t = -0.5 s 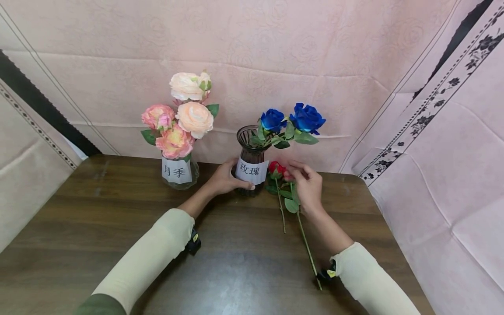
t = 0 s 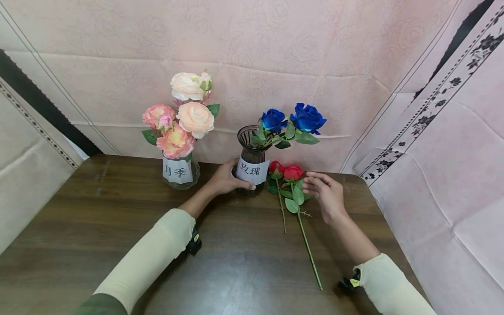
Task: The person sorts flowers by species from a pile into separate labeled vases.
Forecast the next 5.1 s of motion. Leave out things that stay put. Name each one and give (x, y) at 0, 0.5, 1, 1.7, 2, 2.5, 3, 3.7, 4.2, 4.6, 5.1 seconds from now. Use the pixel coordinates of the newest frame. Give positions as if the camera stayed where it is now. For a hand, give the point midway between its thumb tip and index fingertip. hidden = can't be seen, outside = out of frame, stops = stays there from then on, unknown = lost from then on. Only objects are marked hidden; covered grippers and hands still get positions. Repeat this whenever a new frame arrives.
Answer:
large long-stemmed red rose: (297, 202) (297, 202) (297, 202) (298, 203) (298, 200) (297, 201) (308, 198) (335, 179) (347, 173) (351, 164) (355, 147)
right hand: (306, 175) (315, 194) (309, 219) (297, 230) (299, 225) (294, 228) (295, 219) (311, 192) (318, 178) (322, 166) (324, 148)

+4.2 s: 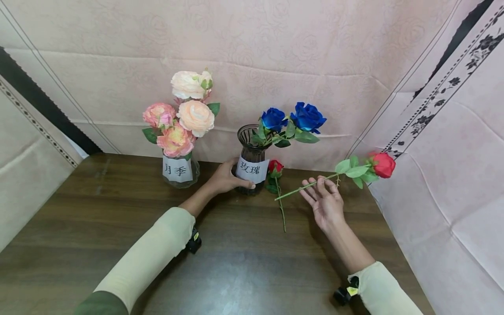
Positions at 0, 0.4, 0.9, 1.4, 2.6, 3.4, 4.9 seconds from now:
large long-stemmed red rose: (346, 172) (350, 163) (355, 146) (355, 134) (331, 115) (317, 112) (317, 112)
right hand: (318, 177) (321, 165) (324, 147) (320, 133) (279, 134) (279, 154) (282, 201)

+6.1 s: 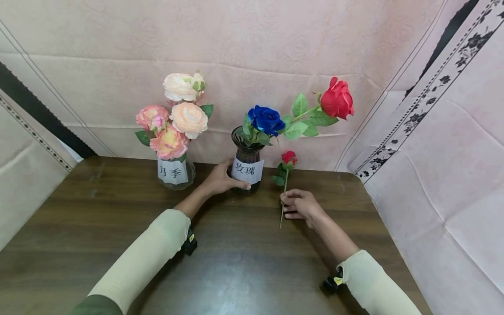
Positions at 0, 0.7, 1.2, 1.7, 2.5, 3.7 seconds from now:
small short-stemmed red rose: (287, 177) (310, 170) (332, 149) (332, 133) (319, 129) hidden
right hand: (279, 197) (293, 180) (304, 158) (302, 139) (281, 133) unknown

